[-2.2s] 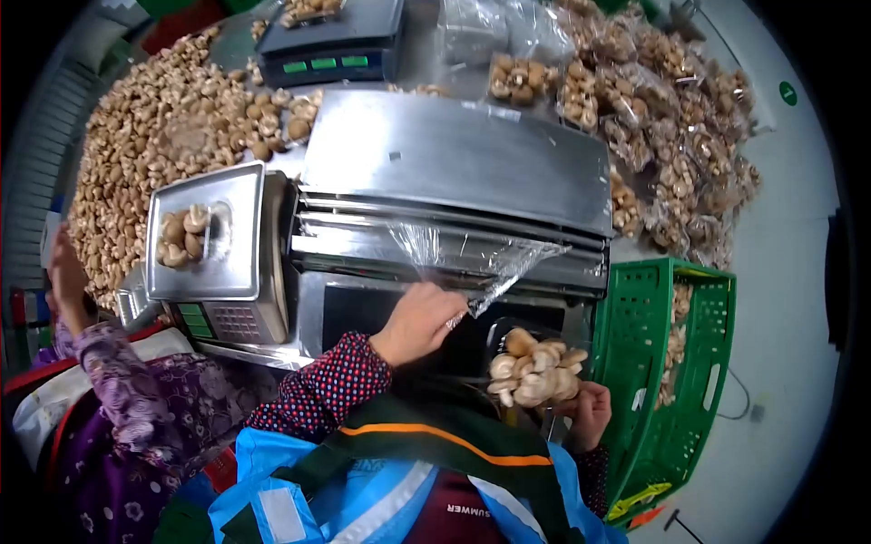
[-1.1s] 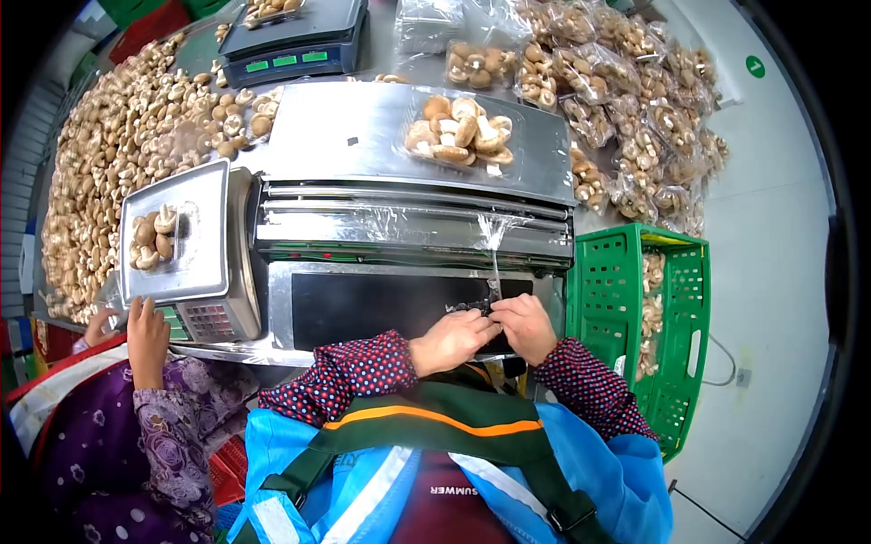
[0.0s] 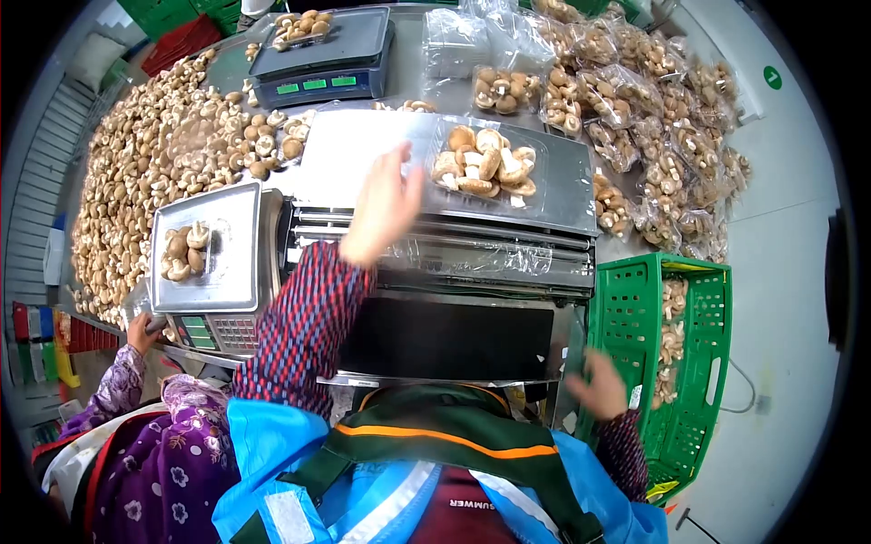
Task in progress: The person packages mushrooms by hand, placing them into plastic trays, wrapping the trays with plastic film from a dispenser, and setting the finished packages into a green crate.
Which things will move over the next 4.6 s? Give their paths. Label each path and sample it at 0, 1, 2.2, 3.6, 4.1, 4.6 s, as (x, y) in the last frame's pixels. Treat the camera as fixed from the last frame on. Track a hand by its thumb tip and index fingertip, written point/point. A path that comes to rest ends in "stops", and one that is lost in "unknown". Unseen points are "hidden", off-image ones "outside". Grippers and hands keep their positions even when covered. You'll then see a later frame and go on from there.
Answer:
clear tray of mushrooms: (485, 165) (485, 165) (457, 343) (759, 149) hidden hidden
clear tray of mushrooms: (407, 106) (407, 106) (407, 106) (407, 106) (416, 122) (419, 67)
clear plastic wrapping film: (490, 258) (478, 283) (460, 257) (460, 257) hidden hidden
left hand: (422, 175)/(414, 153) (321, 281)/(313, 313) (380, 331)/(393, 331) (368, 176)/(374, 165) (355, 127)/(353, 125) (376, 64)/(373, 52)
right hand: (574, 377)/(585, 362) (660, 313)/(662, 333) (528, 311)/(507, 324) (752, 184)/(729, 164) (451, 120)/(453, 125) (469, 78)/(463, 72)

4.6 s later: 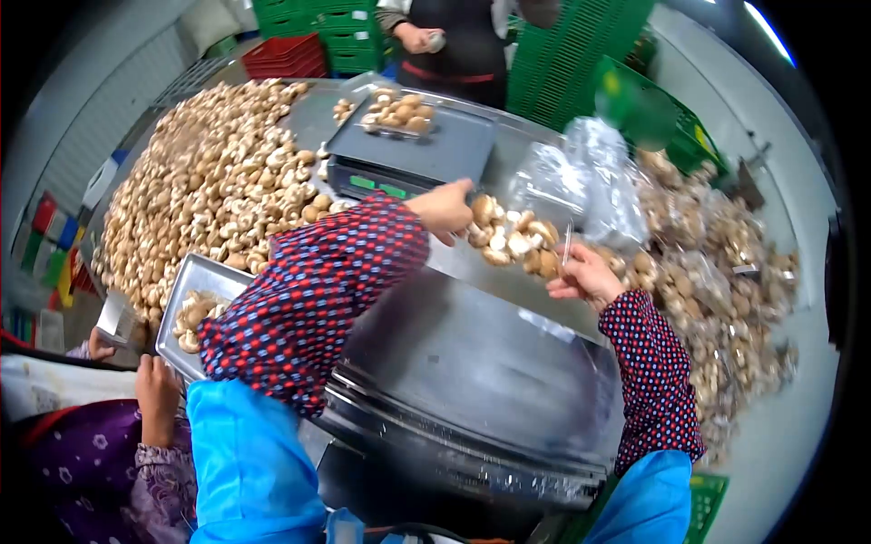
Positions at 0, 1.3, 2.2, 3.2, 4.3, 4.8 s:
clear tray of mushrooms: (513, 237) (540, 524) outside outside hidden hidden
clear tray of mushrooms: (199, 321) (199, 321) (199, 321) (199, 321) (199, 321) (229, 288)
clear plastic wrapping film: hidden (507, 478) (481, 460) (484, 444) stops
left hand: (468, 222)/(468, 196) (337, 495)/(330, 534) (414, 530)/(440, 496) outside (138, 310)/(143, 302) (176, 288)/(188, 267)
right hand: (561, 271)/(556, 254) (650, 537)/outside (541, 529)/(524, 508) outside (222, 360)/(227, 359) (258, 309)/(269, 298)

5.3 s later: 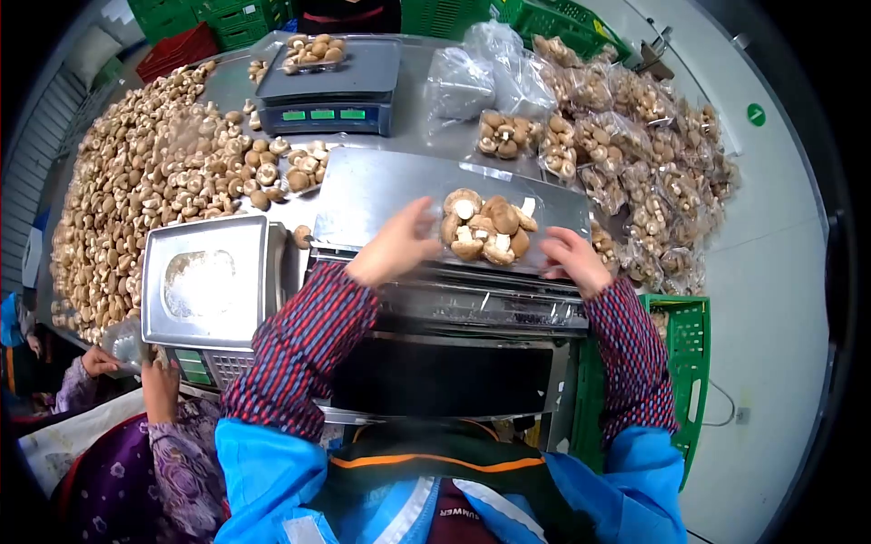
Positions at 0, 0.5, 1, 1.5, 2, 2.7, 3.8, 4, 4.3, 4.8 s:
clear tray of mushrooms: (486, 227) (486, 221) (486, 221) (496, 270) (478, 369) (455, 409) (609, 419) hidden hidden hidden
clear plastic wrapping film: (470, 305) (458, 312) (480, 204) (486, 289) (453, 305) (453, 305) (453, 305) (453, 305) (453, 305) hidden
left hand: (428, 243)/(421, 201) (389, 325)/(373, 343) (465, 134)/(471, 139) (461, 220)/(465, 222) (392, 362)/(399, 367) (344, 378)/(356, 387) (587, 490)/(610, 474) (576, 492)/(605, 477) (424, 193)/(422, 188) (281, 174)/(278, 176)
right hand: (547, 252)/(548, 240) (564, 342)/(571, 353) (544, 157)/(533, 156) (559, 232)/(530, 240) (541, 364)/(522, 364) (564, 396)/(558, 409) (630, 425)/(614, 423) (641, 418)/(630, 416) (667, 222)/(661, 213) (346, 157)/(347, 156)

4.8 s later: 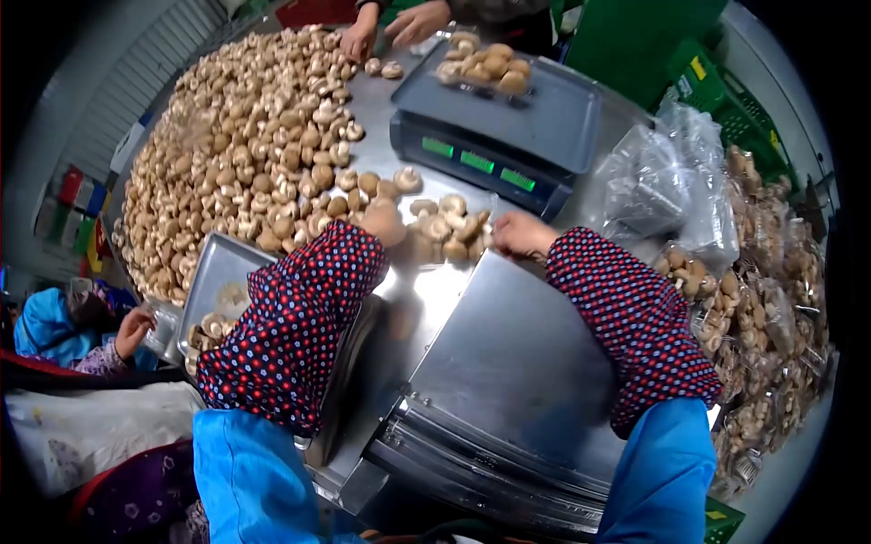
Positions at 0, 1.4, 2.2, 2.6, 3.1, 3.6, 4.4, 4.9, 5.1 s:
clear tray of mushrooms: (449, 228) (638, 525) (637, 523) outside outside outside hidden hidden hidden
clear tray of mushrooms: (483, 65) (483, 65) (483, 65) (483, 65) (483, 65) (483, 65) (601, 401) (623, 412) (623, 412)
clear plastic wrapping film: hidden (523, 543) (580, 452) (534, 517) (537, 464) (537, 464) (537, 464) (546, 465) (533, 503)
left hand: (399, 227)/(394, 226) outside (626, 482)/(610, 442) outside (379, 539)/outside outside (619, 494)/(669, 421) (497, 497)/(475, 486) outside
right hand: (492, 240)/(493, 237) outside (682, 473)/(658, 448) outside outside outside (674, 514)/(708, 476) (619, 525)/(621, 526) outside

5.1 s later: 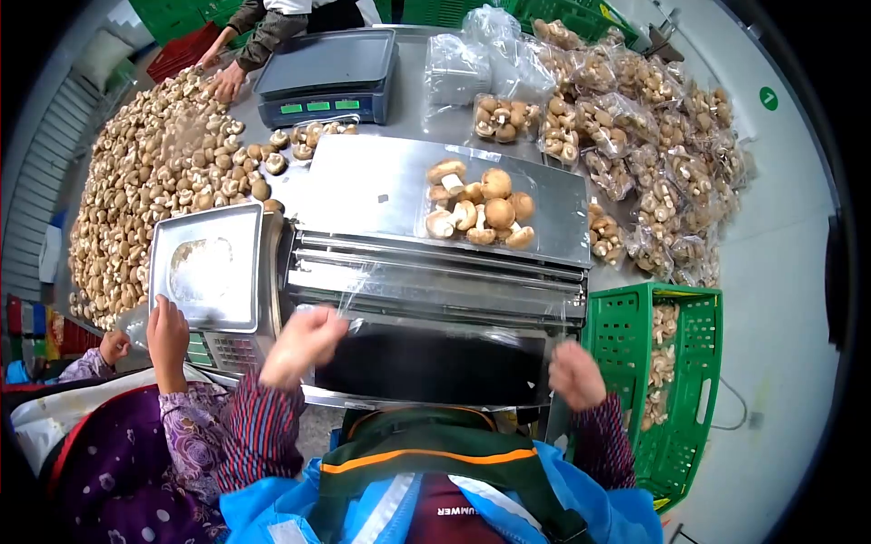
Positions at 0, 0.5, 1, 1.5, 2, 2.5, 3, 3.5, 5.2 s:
clear tray of mushrooms: (479, 204) (479, 204) (483, 256) (457, 357) (435, 432) (645, 258) hidden hidden hidden
clear tray of mushrooms: (321, 136) (321, 136) (321, 136) (321, 136) (321, 136) (321, 136) (321, 136) (305, 135) (477, 189)
clear plastic wrapping film: (456, 313) (478, 196) (472, 277) (444, 291) (444, 291) (444, 291) (444, 291) hidden (479, 179)
left hand: (343, 321)/(331, 343) (439, 117)/(450, 129) (434, 223)/(445, 201) (368, 329)/(379, 339) (417, 414)/(420, 412) (541, 314)/(545, 301) (243, 138)/(246, 126) (277, 150)/(275, 143) (426, 94)/(440, 98)
right hand: (560, 350)/(567, 358) (528, 140)/(515, 138) (533, 213)/(515, 229) (534, 355)/(517, 359) (469, 429)/(475, 420) (704, 264)/(674, 262) (460, 103)/(455, 111) (344, 128)/(342, 123) (551, 115)/(540, 106)

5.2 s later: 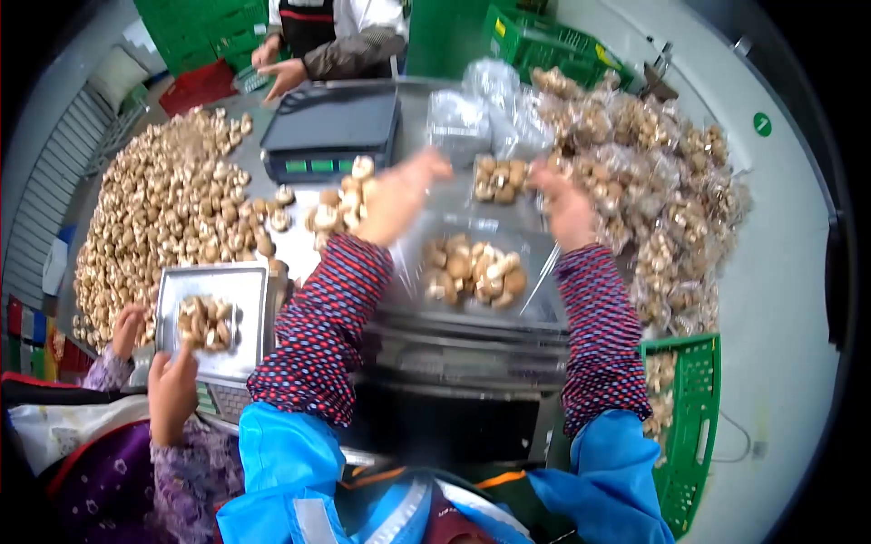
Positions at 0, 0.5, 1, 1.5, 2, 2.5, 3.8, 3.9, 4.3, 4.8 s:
clear tray of mushrooms: (472, 271) (473, 303) (448, 417) (435, 484) (567, 335) hidden hidden hidden hidden hidden
clear tray of mushrooms: (343, 204) (343, 204) (343, 204) (343, 204) (343, 204) (457, 255) (468, 268) (467, 288) (469, 346) (448, 412)
clear plastic wrapping film: (476, 252) (468, 324) (445, 359) (445, 359) (445, 359) (445, 359) (466, 255) (460, 277) (451, 359) (433, 357)
left hand: (424, 175)/(439, 177) (439, 260)/(441, 272) (372, 391)/(378, 401) (387, 460)/(388, 468) (416, 285)/(402, 245) (450, 292)/(459, 224) (435, 216)/(443, 222) (435, 237)/(445, 241) (408, 316)/(429, 305) (362, 393)/(371, 401)
right hand: (547, 188)/(537, 177) (523, 267)/(501, 281) (526, 406)/(507, 409) (478, 483)/(483, 487) (621, 300)/(591, 302) (517, 283)/(523, 225) (499, 226)/(486, 225) (498, 241)/(485, 244) (521, 338)/(511, 318) (517, 427)/(511, 426)

